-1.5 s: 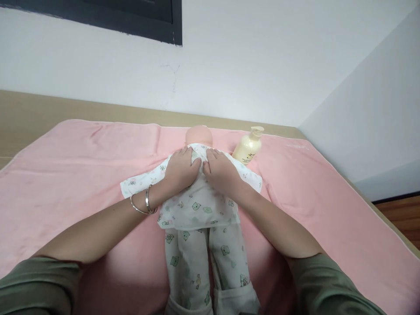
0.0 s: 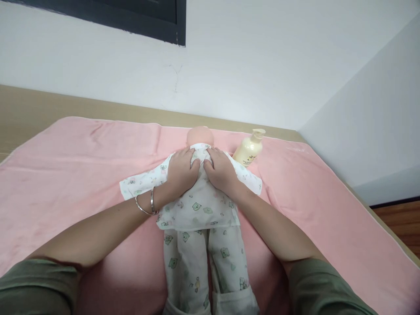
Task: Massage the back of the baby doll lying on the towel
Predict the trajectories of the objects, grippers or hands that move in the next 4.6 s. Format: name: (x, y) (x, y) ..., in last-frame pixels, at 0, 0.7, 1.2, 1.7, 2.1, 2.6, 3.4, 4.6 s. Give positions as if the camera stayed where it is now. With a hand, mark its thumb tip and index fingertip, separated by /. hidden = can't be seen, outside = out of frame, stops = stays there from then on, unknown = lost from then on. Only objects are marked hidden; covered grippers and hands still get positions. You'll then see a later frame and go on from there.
left hand: (195, 158)/(197, 153) (195, 158)/(197, 152) (195, 158)/(196, 150) (196, 161)/(200, 154) (198, 164)/(200, 158) (195, 157)/(198, 163) (196, 160)/(197, 156) (198, 159)/(198, 162)
right hand: (207, 158)/(203, 152) (207, 159)/(206, 147) (204, 162)/(206, 146) (207, 162)/(207, 147) (209, 159)/(204, 156) (203, 166)/(200, 152) (206, 162)/(203, 155) (206, 161)/(204, 155)

